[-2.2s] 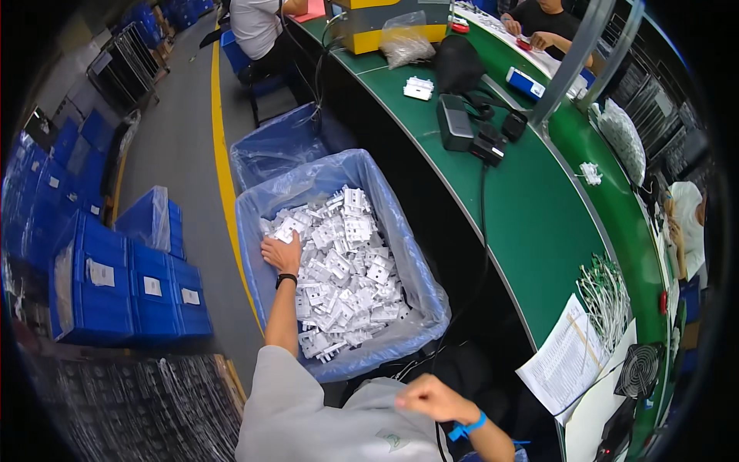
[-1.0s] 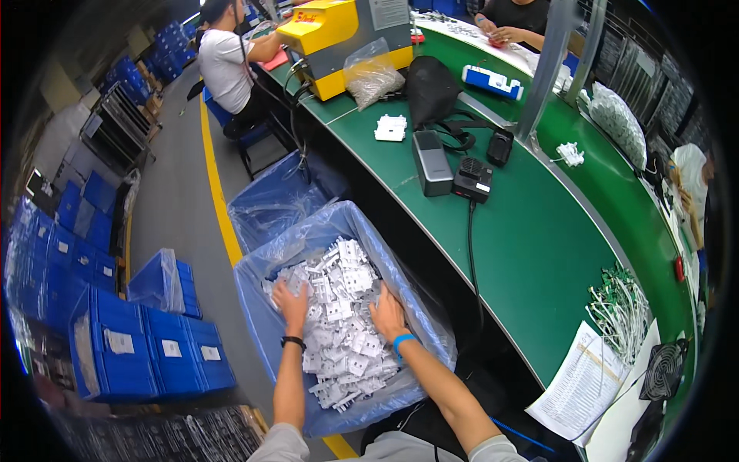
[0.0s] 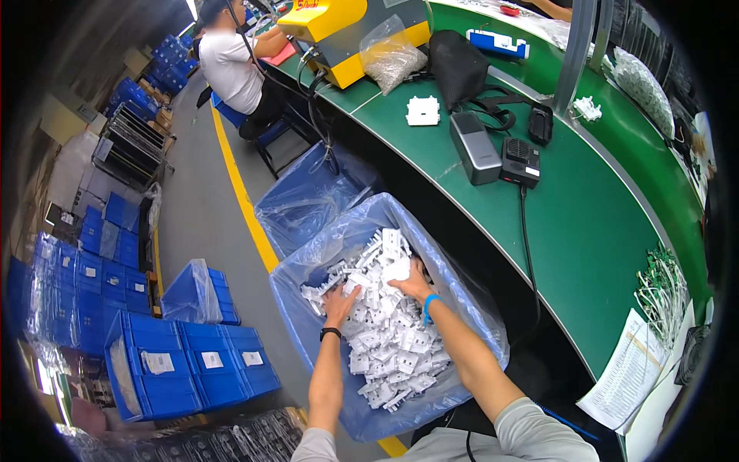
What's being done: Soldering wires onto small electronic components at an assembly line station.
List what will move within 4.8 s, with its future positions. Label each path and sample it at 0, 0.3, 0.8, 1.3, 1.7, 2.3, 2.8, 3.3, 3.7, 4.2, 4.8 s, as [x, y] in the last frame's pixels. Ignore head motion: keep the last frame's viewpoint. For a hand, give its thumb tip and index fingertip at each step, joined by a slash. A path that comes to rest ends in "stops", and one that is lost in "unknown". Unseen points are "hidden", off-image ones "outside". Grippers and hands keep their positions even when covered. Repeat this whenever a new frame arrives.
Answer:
left hand: [359, 290]/[342, 284] [368, 310]/[351, 302] [379, 328]/[370, 332] [344, 308]/[322, 315] [360, 315]/[328, 325] [340, 320]/[350, 321] [345, 324]/[351, 330] [352, 325]/[355, 332] [350, 331]/[358, 333] [352, 333]/[359, 336] [358, 328]/[364, 331]
right hand: [384, 285]/[412, 255] [386, 315]/[403, 282] [415, 316]/[413, 313] [415, 309]/[438, 297] [410, 313]/[438, 289] [416, 315]/[440, 291] [416, 318]/[438, 296] [416, 319]/[433, 301] [416, 313]/[428, 301] [415, 318]/[432, 302] [415, 320]/[426, 302]

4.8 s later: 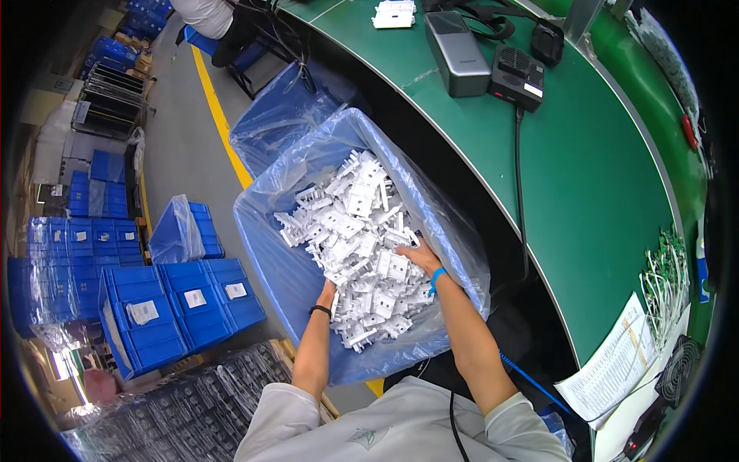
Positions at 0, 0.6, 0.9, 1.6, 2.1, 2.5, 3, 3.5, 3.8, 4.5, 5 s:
large bunch of white plastic housings: [364, 259] [365, 260] [367, 258] [373, 272] [379, 267] [377, 266] [377, 267] [377, 271] [344, 245] outside [672, 172]
left hand: [334, 257]/[342, 259] [334, 267]/[343, 269] [338, 270]/[348, 270] [347, 274]/[357, 270] [355, 276]/[361, 272] [364, 276]/[367, 262] [368, 272]/[368, 259] [362, 269]/[364, 257] [329, 243]/[334, 232] [275, 170]/[279, 129] [594, 75]/[598, 68]
right hand: [394, 250]/[407, 230] [395, 249]/[416, 234] [395, 247]/[414, 234] [396, 247]/[405, 244] [390, 267]/[402, 252] [409, 263]/[408, 237] [410, 267]/[411, 234] [411, 269]/[410, 231] [392, 243]/[388, 198] [446, 193]/[462, 63] [647, 153]/[658, 132]

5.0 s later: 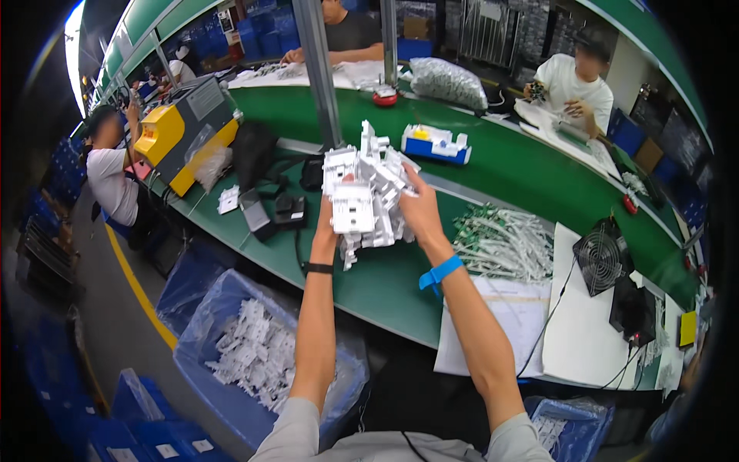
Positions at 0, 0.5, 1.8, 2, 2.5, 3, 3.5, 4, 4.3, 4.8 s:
large bunch of white plastic housings: [367, 194] [373, 195] [398, 210] [419, 208] [419, 208] [419, 208] [419, 208] [410, 213] [406, 218] [403, 215]
left hand: [337, 175]/[345, 165] [340, 172]/[339, 168] [356, 214]/[327, 193] [341, 263]/[302, 241] [344, 246]/[303, 233] [385, 152]/[364, 149] [376, 151]/[365, 147] [385, 181]/[370, 161] [388, 184]/[370, 166] [476, 198]/[449, 182]
right hand: [392, 190]/[404, 166] [401, 198]/[416, 175] [399, 225]/[432, 194] [404, 222]/[440, 191] [378, 315]/[400, 280] [394, 324]/[404, 296] [395, 331]/[402, 299] [396, 330]/[402, 299] stops

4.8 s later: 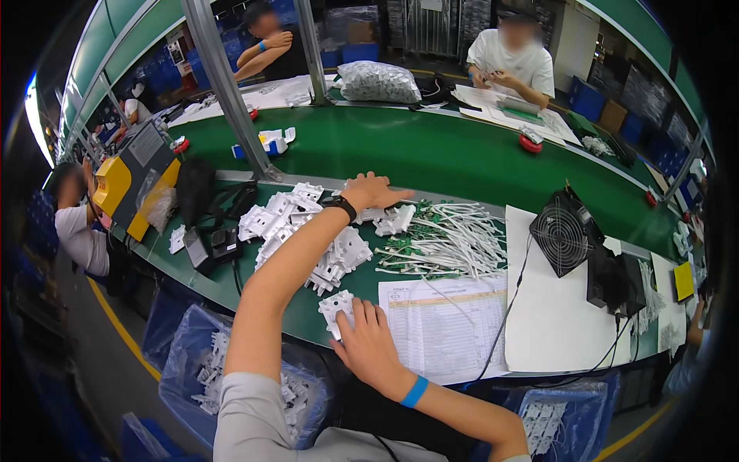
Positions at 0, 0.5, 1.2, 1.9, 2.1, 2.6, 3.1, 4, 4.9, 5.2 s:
large bunch of white plastic housings: [318, 231] [322, 231] [317, 237] [297, 237] stops
white plastic housing: [336, 311] [338, 312] [337, 312] [316, 294] [319, 302] stops
left hand: [411, 196]/[384, 184] [400, 245]/[404, 212] [353, 209]/[333, 184] [322, 305]/[299, 258] [293, 315]/[259, 282] [246, 356]/[213, 341] [248, 338]/[221, 324] [262, 413]/[272, 424] [275, 419]/[282, 416] [266, 420]/[274, 417]
right hand: [335, 340]/[342, 314] [336, 341]/[343, 315] [336, 340]/[340, 314] [322, 322]/[317, 293] [323, 329]/[324, 295] [274, 400]/[255, 381] [287, 389]/[274, 377] [284, 402]/[304, 372] [273, 413]/[283, 396] [266, 413]/[273, 401]

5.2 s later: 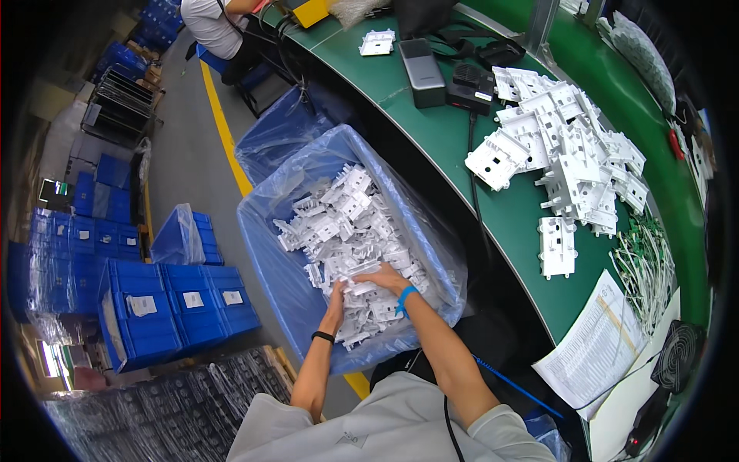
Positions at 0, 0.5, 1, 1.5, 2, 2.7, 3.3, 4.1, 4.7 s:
small bunch of white plastic housings: [358, 281] [340, 255] [402, 169] [568, 70] [545, 94] [563, 105] stops
white plastic housing: hidden hidden hidden hidden hidden [593, 135] [656, 179] [562, 335] [610, 329]
left hand: [341, 282]/[349, 281] [322, 267]/[314, 251] [330, 194]/[326, 149] [523, 41]/[541, 34] [505, 53]/[524, 49] [502, 45]/[495, 30] [588, 205]/[608, 156] [569, 341]/[575, 329] [606, 337]/[615, 315]
right hand: [353, 282]/[364, 269] [340, 271]/[346, 242] [406, 252]/[443, 147] [566, 97]/[594, 76] [551, 134]/[595, 102] [577, 155]/[612, 138] [640, 208]/[666, 188] [646, 278]/[647, 272] [689, 299]/[689, 292]

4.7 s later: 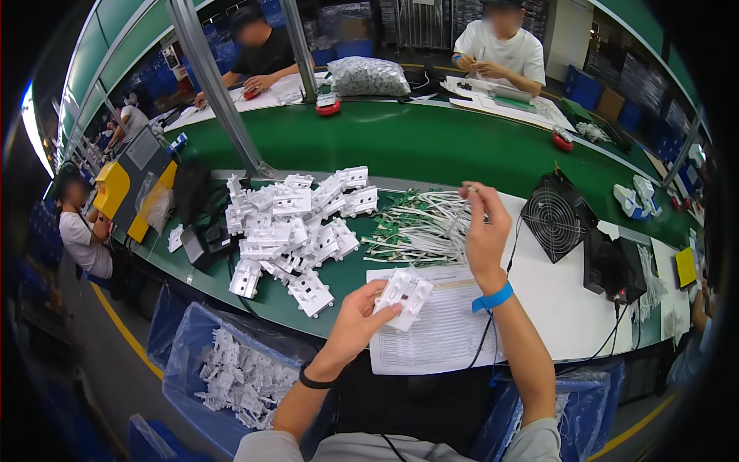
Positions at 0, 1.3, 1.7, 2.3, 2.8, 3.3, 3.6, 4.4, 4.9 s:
white plastic housing: [403, 299] [457, 289] [450, 262] [529, 272] [527, 307] [537, 293] [543, 293] [532, 293] [531, 293]
small green circuit board with white wire: [453, 196] [482, 265] [477, 264] [544, 270] [538, 307] [546, 292] [549, 289] [539, 294] [539, 295]
black soldering iron: [607, 268] [607, 268] [607, 268] [607, 268] [613, 260] [625, 290] [599, 301] [585, 308] [585, 305]
left hand: [401, 308]/[402, 287] [469, 294]/[465, 272] [466, 259]/[457, 256] [540, 271]/[535, 264] [538, 304]/[530, 299] [540, 291]/[538, 273] [535, 314]/[547, 295] [514, 308]/[539, 292] [512, 307]/[536, 292]
right hand: [468, 196]/[463, 192] [481, 264]/[483, 261] [496, 277]/[496, 272] [532, 305]/[536, 309] [602, 253]/[603, 256] [627, 283]/[625, 286] [607, 294]/[604, 298] [582, 301]/[586, 304] [581, 298]/[585, 300]

